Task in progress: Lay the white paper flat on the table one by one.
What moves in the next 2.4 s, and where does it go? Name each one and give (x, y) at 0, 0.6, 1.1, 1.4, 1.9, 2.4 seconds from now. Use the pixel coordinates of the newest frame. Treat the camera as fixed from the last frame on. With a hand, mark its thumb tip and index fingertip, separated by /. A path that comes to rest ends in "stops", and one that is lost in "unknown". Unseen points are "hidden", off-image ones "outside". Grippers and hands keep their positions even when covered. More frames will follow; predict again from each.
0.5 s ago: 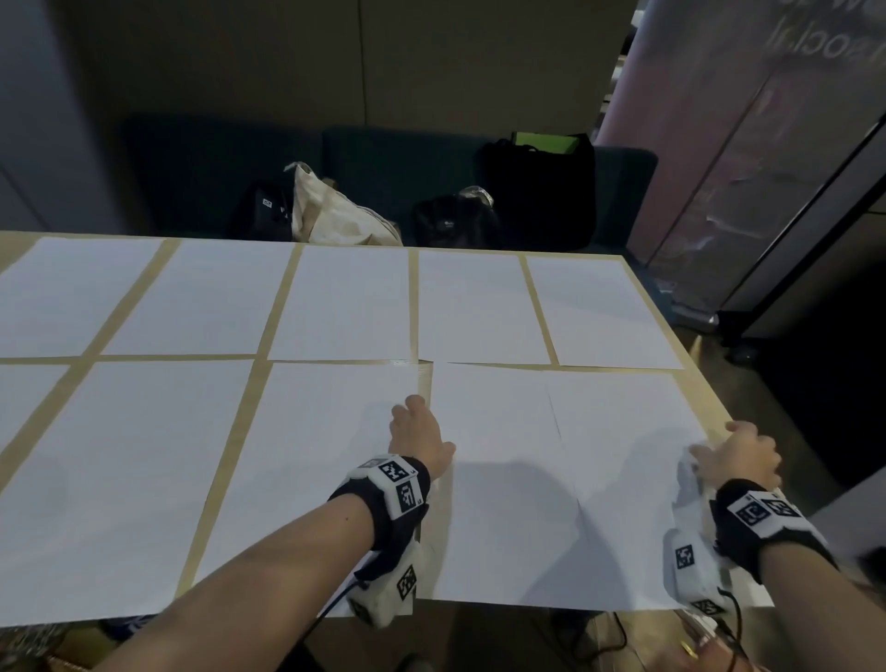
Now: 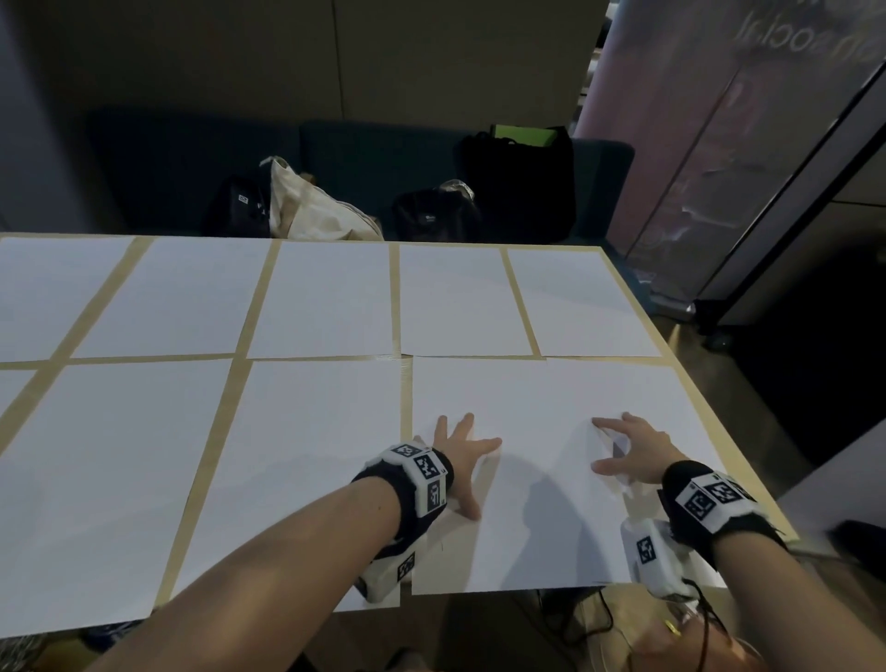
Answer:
left hand: (474, 517)/(497, 439) (465, 514)/(490, 436) (465, 509)/(481, 427) (388, 440)/(386, 393) (348, 487)/(341, 404) (351, 490)/(348, 407)
right hand: (590, 467)/(595, 419) (604, 467)/(603, 422) (604, 471)/(598, 421) (562, 452)/(563, 404) (470, 483)/(466, 414) (477, 480)/(469, 413)

